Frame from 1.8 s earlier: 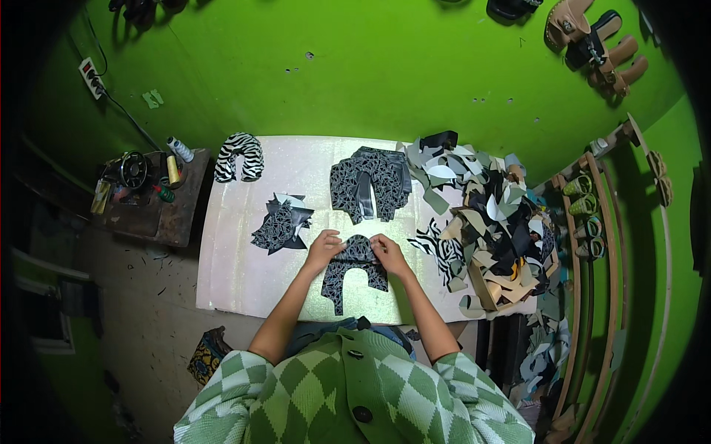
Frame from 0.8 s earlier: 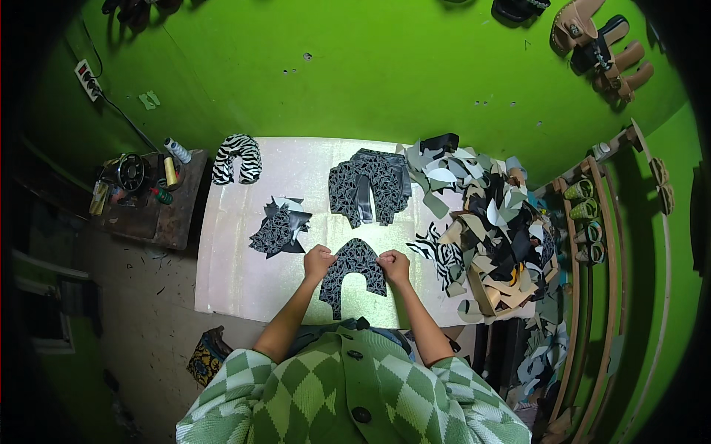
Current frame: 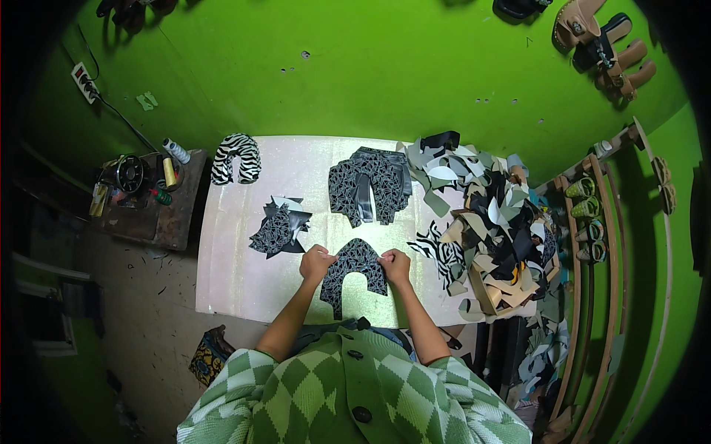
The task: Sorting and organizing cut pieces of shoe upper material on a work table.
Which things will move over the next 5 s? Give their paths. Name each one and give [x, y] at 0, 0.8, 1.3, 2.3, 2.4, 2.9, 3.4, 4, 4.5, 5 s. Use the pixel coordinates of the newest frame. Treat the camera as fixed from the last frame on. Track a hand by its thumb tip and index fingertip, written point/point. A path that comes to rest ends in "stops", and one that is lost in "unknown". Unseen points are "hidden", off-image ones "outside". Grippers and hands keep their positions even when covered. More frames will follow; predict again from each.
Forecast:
black patterned triangular toe piece: [357, 250] [357, 249] [357, 249] [357, 249] [357, 249] [357, 249] [357, 249] [356, 249] [351, 257] [306, 263]
black patterned U-shaped upper piece: [337, 275] [337, 275] [337, 275] [337, 275] [337, 275] [337, 275] [337, 275] [339, 277] [321, 292] [263, 295]
left hand: [337, 259]/[325, 254] [344, 276]/[347, 260] [347, 279]/[347, 260] [352, 282]/[355, 263] [351, 280]/[354, 263] [354, 276]/[355, 261] [353, 277]/[354, 260] [335, 260]/[328, 260] [334, 260]/[332, 267] [285, 268]/[283, 266]
right hand: [379, 259]/[384, 257] [370, 273]/[359, 259] [383, 277]/[377, 262] [374, 279]/[372, 262] [374, 277]/[372, 260] [368, 276]/[364, 261] [371, 275]/[362, 262] [376, 259]/[384, 262] [375, 266]/[378, 269] [320, 279]/[324, 279]

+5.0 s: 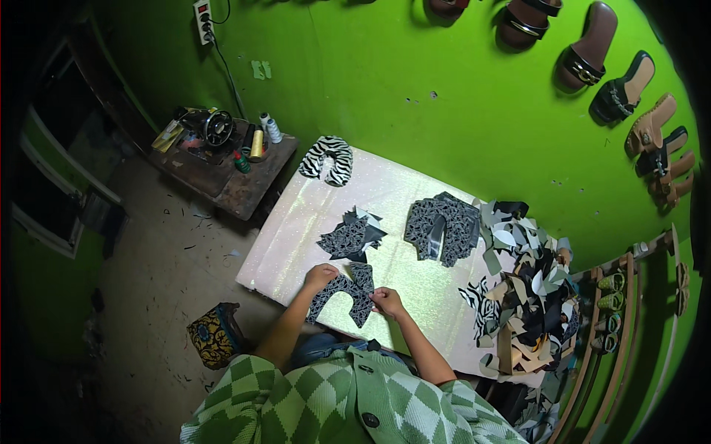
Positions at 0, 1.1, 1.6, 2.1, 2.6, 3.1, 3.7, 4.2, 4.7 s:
black patterned triangular toe piece: [362, 276] [397, 283] [415, 280] stops
black patterned U-shaped upper piece: [332, 289] [371, 299] [408, 295] [433, 291] stops
stack of triangular toe pieces: [351, 235] [351, 235] [351, 235] [351, 235] [351, 235] [351, 235] [357, 234] [367, 229] [400, 177]
left hand: [339, 274]/[337, 272] [374, 284]/[376, 277] [394, 282]/[397, 273] [394, 298]/[403, 288] [397, 310]/[405, 289] [391, 300]/[403, 286] [351, 243]/[336, 223] [363, 236]/[351, 215] [404, 183]/[391, 179]
right hand: [369, 295]/[372, 296] [413, 301]/[415, 300] [429, 297]/[433, 291] [421, 307]/[422, 294] [413, 309]/[415, 293] [417, 304]/[414, 291] [416, 297]/[413, 289] [417, 301]/[415, 290] [414, 303]/[412, 292]

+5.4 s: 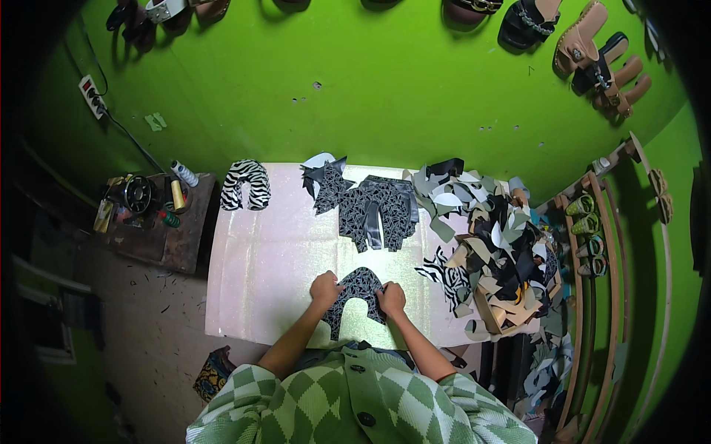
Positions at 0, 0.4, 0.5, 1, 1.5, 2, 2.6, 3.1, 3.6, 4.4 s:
black patterned triangular toe piece: [361, 277] [347, 278] [334, 273] [259, 252] [256, 249] stops
black patterned U-shaped upper piece: [341, 300] [320, 301] [303, 294] [236, 272] [257, 265] [238, 271] stops
black patterned U-shaped upper piece: hidden hidden hidden hidden hidden [359, 206] [358, 203] [359, 202] [362, 205] [344, 292]
left hand: [344, 287]/[334, 282] [332, 286]/[327, 284] [316, 279]/[314, 278] [246, 262]/[244, 262] [252, 262]/[242, 252] [329, 244]/[324, 233] [347, 230]/[339, 224] [351, 225]/[343, 221] [353, 221]/[346, 219] [334, 294]/[326, 295]
right hand: [377, 290]/[387, 289] [365, 289]/[372, 295] [350, 284]/[359, 289] [277, 258]/[284, 258] [309, 246]/[308, 235] [400, 243]/[408, 233] [397, 225]/[412, 211] [385, 211]/[401, 200] [392, 207]/[395, 203] [381, 292]/[376, 284]

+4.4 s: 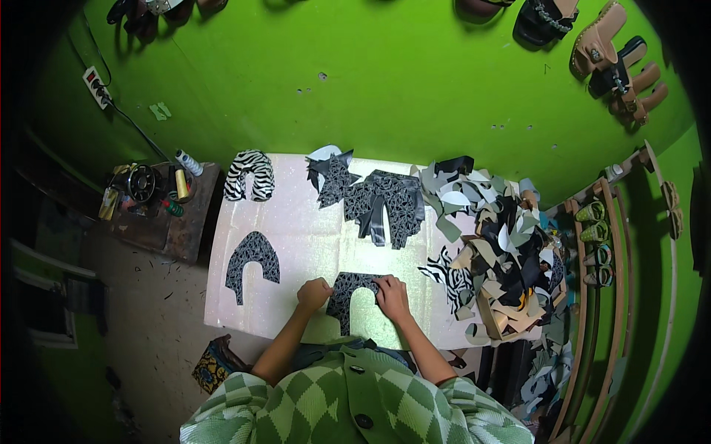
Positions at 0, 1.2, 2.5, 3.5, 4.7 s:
black patterned triangular toe piece: hidden [333, 196] [361, 256] [362, 266] [362, 266]
left hand: [333, 291]/[325, 291] [325, 206]/[321, 207] [344, 260]/[343, 259] [339, 273]/[338, 272] [350, 295]/[354, 277]
right hand: [380, 291]/[376, 282] [380, 286]/[379, 283] [380, 266]/[379, 257] [385, 275]/[389, 273] [374, 292]/[372, 277]

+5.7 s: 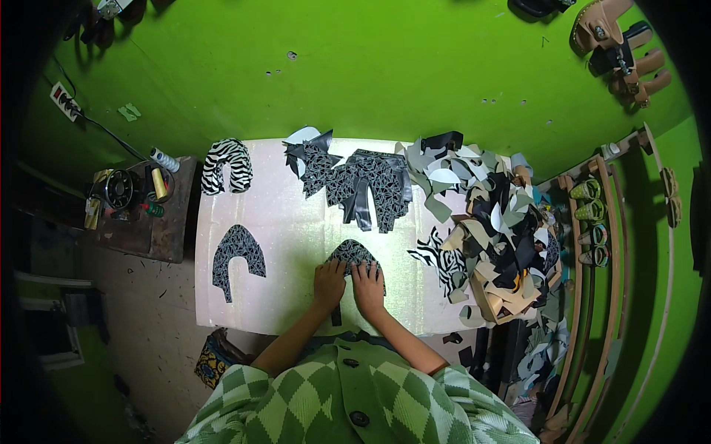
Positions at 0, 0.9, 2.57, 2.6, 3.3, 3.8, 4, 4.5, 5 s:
black patterned U-shaped upper piece: [348, 271] [348, 271] [332, 281] [332, 280] [259, 270] [226, 265] [228, 264] [244, 251] [223, 259]
black patterned triangular toe piece: [350, 251] [350, 251] [352, 252] [352, 251] [283, 240] [243, 236] [245, 237] [240, 235] [238, 236]
left hand: [341, 275]/[344, 261] [343, 284]/[349, 264] [329, 260]/[321, 259] [329, 261]/[321, 260] [264, 245]/[266, 245] [231, 240]/[225, 239] [232, 245]/[225, 242] [232, 252]/[230, 243] [252, 251]/[247, 239]
right hand: [359, 279]/[356, 263] [373, 283]/[369, 265] [375, 261]/[381, 261] [374, 262]/[379, 262] [310, 249]/[311, 245] [271, 241]/[271, 240] [271, 243]/[273, 242] [269, 253]/[260, 244] [322, 241]/[316, 227]

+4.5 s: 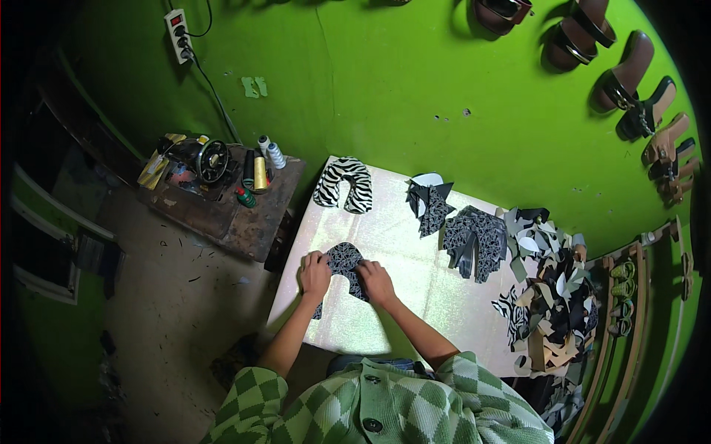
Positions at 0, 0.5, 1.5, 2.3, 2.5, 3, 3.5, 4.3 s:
black patterned U-shaped upper piece: [343, 271] [315, 273] stops
black patterned U-shaped upper piece: hidden [487, 236] [483, 234] [455, 309] stops
black patterned triangular toe piece: hidden hidden hidden hidden hidden [421, 215] [431, 238] [443, 280]
left hand: [325, 268]/[326, 259] [348, 273]/[347, 259] [432, 241]/[423, 233] [406, 311]/[400, 306] [406, 289]/[398, 284] [415, 227]/[409, 224] [427, 259]/[424, 256] [425, 282]/[422, 280]
right hand: [365, 278]/[359, 268] [422, 278]/[420, 264] [472, 250]/[483, 242] [452, 324]/[457, 321] [454, 321]/[462, 317] [450, 318]/[456, 312] [448, 294]/[449, 287] [457, 294]/[459, 289]

